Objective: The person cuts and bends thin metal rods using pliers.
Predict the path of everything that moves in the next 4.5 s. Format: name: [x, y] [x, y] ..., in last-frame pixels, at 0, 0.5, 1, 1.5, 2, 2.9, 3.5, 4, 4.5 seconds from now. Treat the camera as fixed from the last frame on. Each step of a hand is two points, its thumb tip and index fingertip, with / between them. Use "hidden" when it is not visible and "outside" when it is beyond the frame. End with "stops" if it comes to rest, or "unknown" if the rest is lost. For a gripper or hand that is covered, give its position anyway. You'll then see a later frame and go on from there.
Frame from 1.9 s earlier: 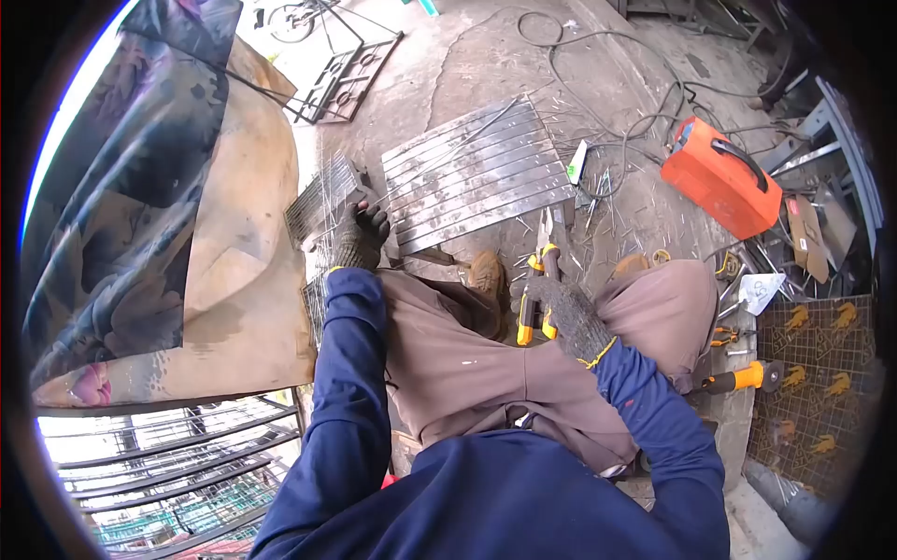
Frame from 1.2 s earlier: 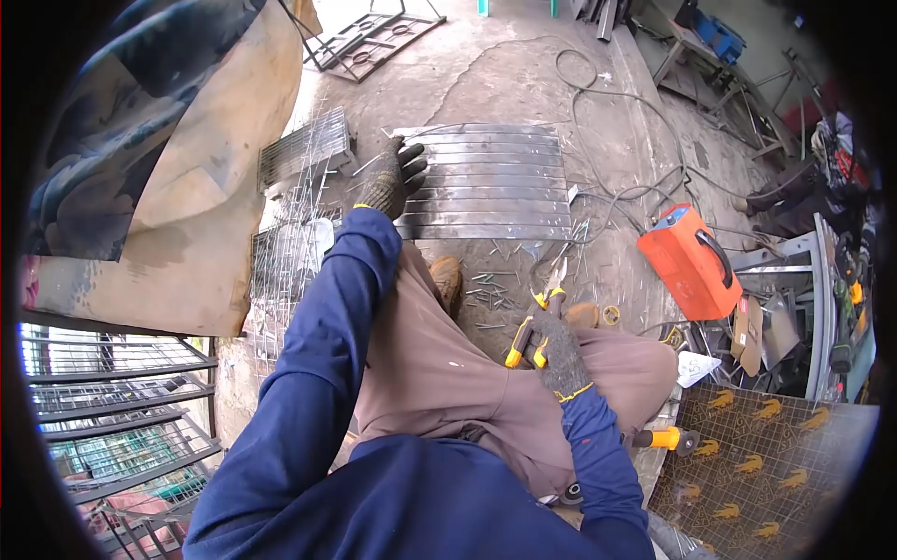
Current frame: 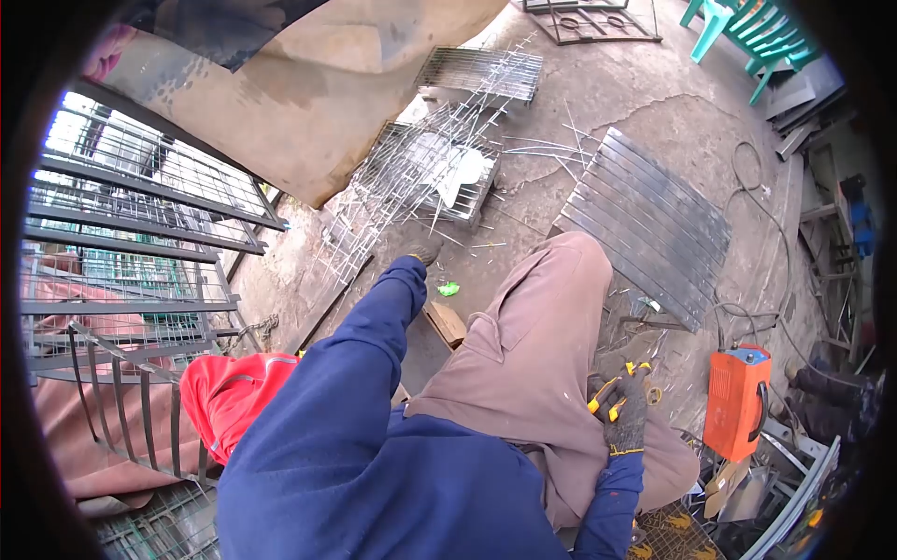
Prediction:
yellow and black pliers: [632, 371] [626, 363] [626, 365] [626, 364] [626, 362] [624, 359] [633, 352] [692, 377] [715, 389]
thin metal rod: hidden hidden hidden hidden hidden [474, 118] [609, 104] [693, 267] [692, 285]
left hand: [445, 231]/[424, 227] [421, 240]/[413, 238] [413, 236]/[404, 234] [456, 207]/[434, 192] [452, 210]/[450, 206] [454, 168]/[446, 187] [562, 160]/[566, 159] [641, 263]/[627, 255] [624, 259]/[627, 254]
right hand: [622, 385]/[621, 378] [619, 373]/[618, 369] [616, 375]/[617, 372] [616, 375]/[615, 370] [615, 372]/[613, 369] [611, 370]/[611, 362] [614, 368]/[611, 361] [678, 380]/[681, 364] [692, 402]/[690, 390]

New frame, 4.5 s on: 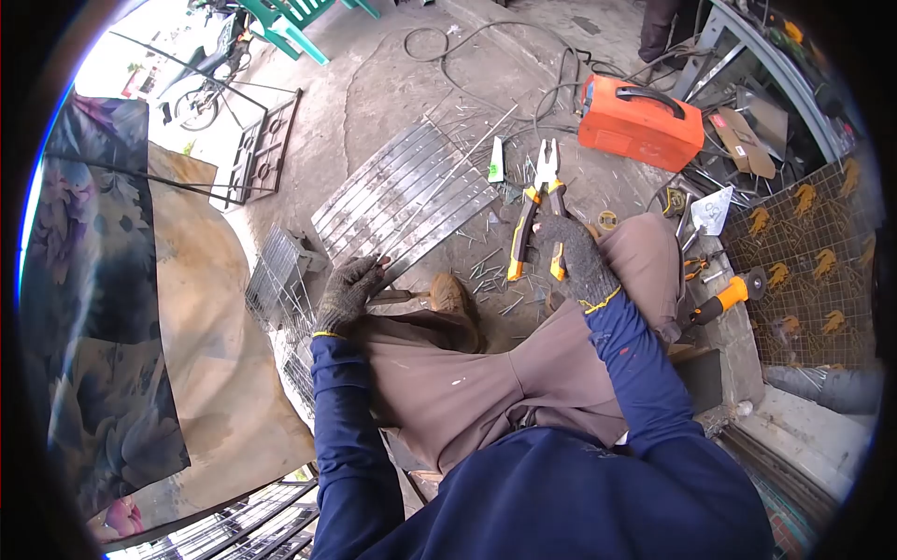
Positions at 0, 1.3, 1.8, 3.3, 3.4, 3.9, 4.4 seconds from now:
yellow and black pliers: [542, 193] [541, 190] [563, 190] [475, 275] [475, 274] [479, 275] [471, 296]
thin metal rod: [435, 195] [432, 235] [429, 227] [360, 262] [361, 261] [364, 259] [365, 279]
left hand: [380, 272]/[384, 261] [382, 291]/[385, 282] [291, 282]/[303, 262] [425, 224]/[415, 229] [425, 223]/[415, 229] [431, 227]/[421, 227] [436, 261]/[419, 261]
right hand: [545, 229]/[532, 228] [544, 229]/[539, 225] [557, 218]/[542, 195] [489, 318]/[461, 282] [488, 316]/[462, 281] [490, 317]/[463, 285] [479, 337]/[465, 321]

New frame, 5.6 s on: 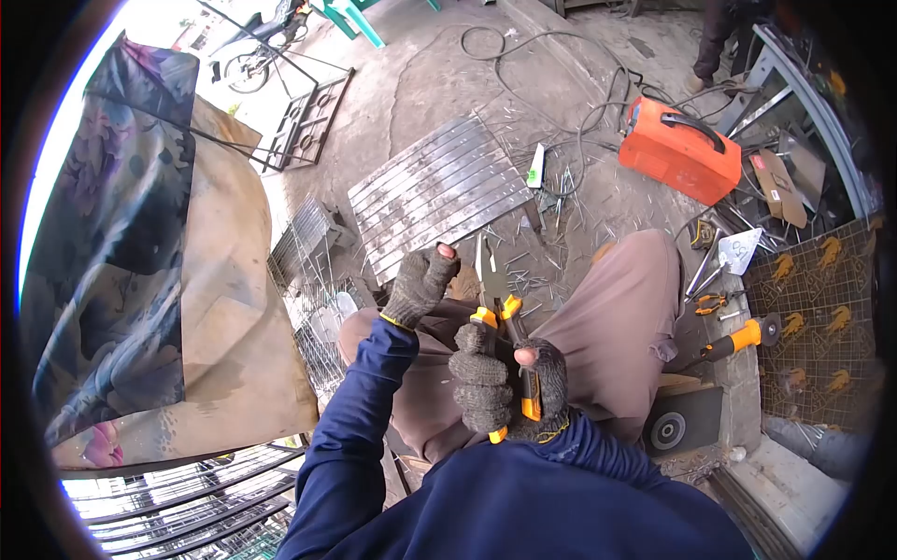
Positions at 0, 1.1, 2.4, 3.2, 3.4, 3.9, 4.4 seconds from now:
thin metal rod: [399, 273] [412, 264] [415, 270] [414, 273] [412, 278] [413, 277] [429, 273]
left hand: [460, 258]/[452, 275] [441, 239]/[455, 240] [448, 243]/[464, 249] [462, 278]/[464, 264] [457, 282]/[461, 269] [458, 285]/[464, 272] [470, 281]/[467, 263]
right hand: [529, 352]/[479, 340] [496, 348]/[478, 317] [488, 352]/[468, 321] [489, 357]/[465, 324] [486, 361]/[464, 323] [484, 355]/[467, 326] [484, 341]/[481, 327]

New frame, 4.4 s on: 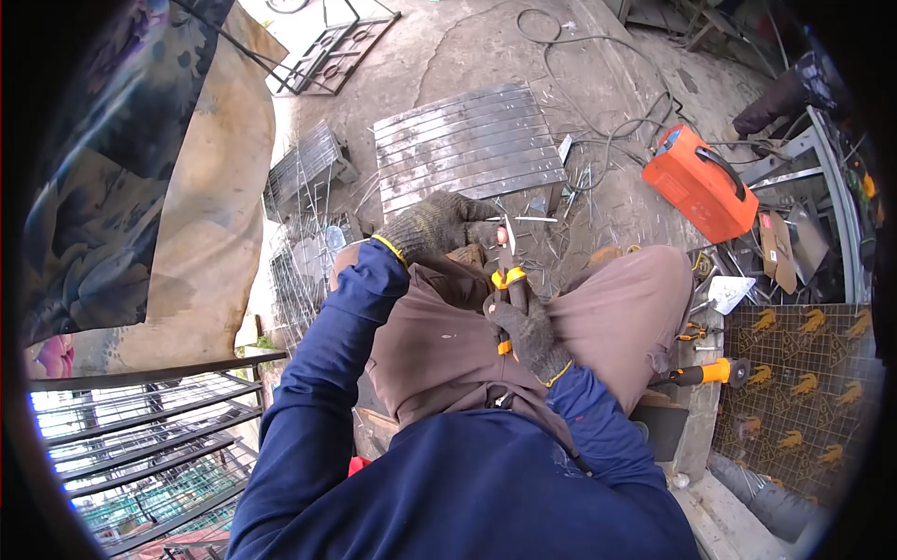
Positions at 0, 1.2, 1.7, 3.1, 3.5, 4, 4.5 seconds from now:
yellow and black pliers: [507, 277] [548, 256] [489, 283] [513, 282] [526, 288] [535, 280] [545, 283]
thin metal rod: [455, 224] [439, 206] [468, 216] [497, 222] [502, 220] [515, 212] [491, 202]
left hand: [498, 242]/[495, 225] [464, 170]/[475, 206] [464, 155]/[502, 211] [513, 254]/[508, 247] [507, 252]/[506, 227] [530, 230]/[520, 231] [508, 233]/[497, 221]
right hand: [493, 307]/[491, 293] [538, 306]/[501, 273] [489, 329]/[477, 326] [500, 310]/[500, 286] [534, 344]/[491, 303] [539, 332]/[502, 296] [522, 324]/[522, 295]

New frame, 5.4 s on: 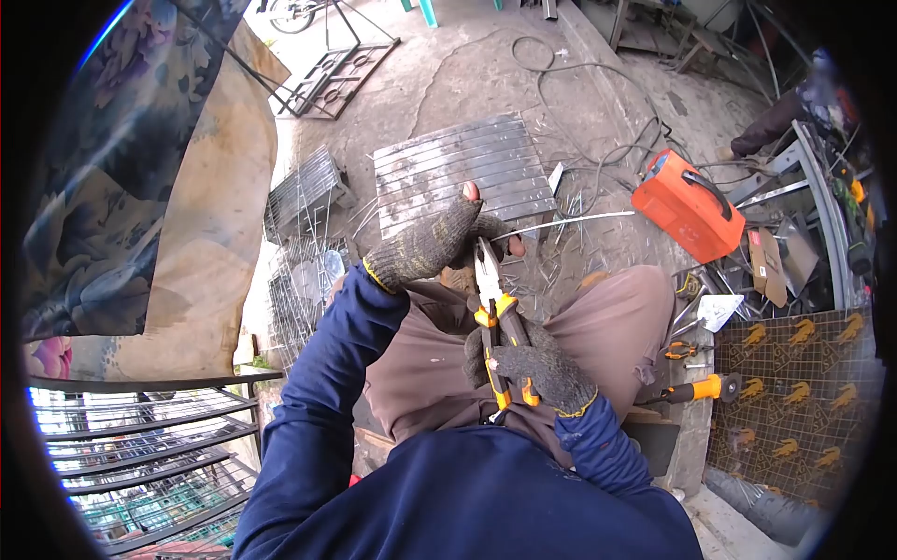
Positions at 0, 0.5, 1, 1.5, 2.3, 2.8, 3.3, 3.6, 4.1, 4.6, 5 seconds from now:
yellow and black pliers: [495, 309] [485, 319] [487, 323] [497, 323] [529, 330] [537, 312] [496, 336] [502, 337] [496, 343] [505, 344] [510, 351]
thin metal rod: [498, 238] [492, 247] [493, 249] [509, 258] [507, 275] [507, 193] [518, 240] [528, 254] [525, 274] [538, 276] [544, 282]
left hand: [465, 177]/[510, 230] [486, 204]/[499, 226] [460, 190]/[499, 214] [490, 296]/[499, 239] [480, 304]/[485, 279] [461, 189]/[479, 226] [478, 196]/[513, 221] [488, 213]/[515, 243] [497, 225]/[509, 292] [485, 229]/[503, 215] [505, 326]/[484, 299]
right hand: [492, 364]/[476, 318] [482, 372]/[469, 320] [485, 365]/[470, 325] [481, 361]/[475, 354] [516, 358]/[522, 351] [522, 371]/[511, 356] [484, 385]/[481, 344] [490, 388]/[485, 358] [482, 387]/[475, 346] [487, 387]/[478, 361] [493, 391]/[485, 364]

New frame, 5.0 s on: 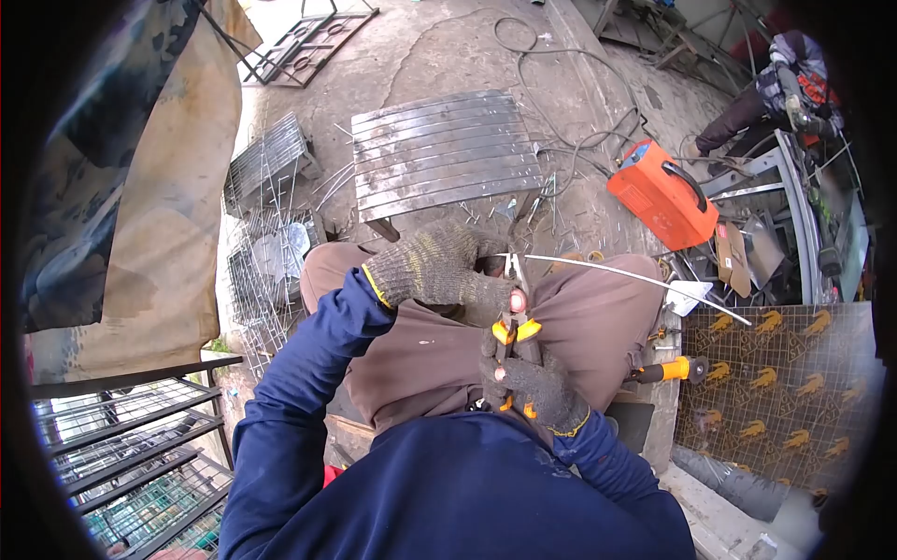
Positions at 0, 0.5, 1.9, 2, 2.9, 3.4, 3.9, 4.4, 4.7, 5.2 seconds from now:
yellow and black pliers: [516, 330] [516, 326] [489, 323] [490, 325] [515, 315] [515, 324] [525, 327] [527, 297] [504, 304] [499, 303]
thin metal rod: [554, 259] [551, 255] [574, 214] [575, 222] [581, 232] [586, 255] [595, 253] [442, 125] [409, 168] [388, 205]
left hand: [518, 304]/[484, 275] [514, 307]/[483, 277] [465, 182]/[510, 254] [468, 185]/[513, 255] [497, 265]/[498, 260] [502, 291]/[479, 275] [499, 296]/[475, 279] [441, 182]/[457, 184] [423, 179]/[427, 173] [466, 223]/[460, 209]
right hand: [500, 372]/[488, 344] [496, 362]/[488, 341] [488, 372]/[467, 333] [485, 372]/[468, 334] [507, 363]/[490, 336] [502, 361]/[490, 341] [522, 378]/[484, 351] [511, 338]/[493, 305] [493, 346]/[480, 313] [494, 344]/[464, 327]

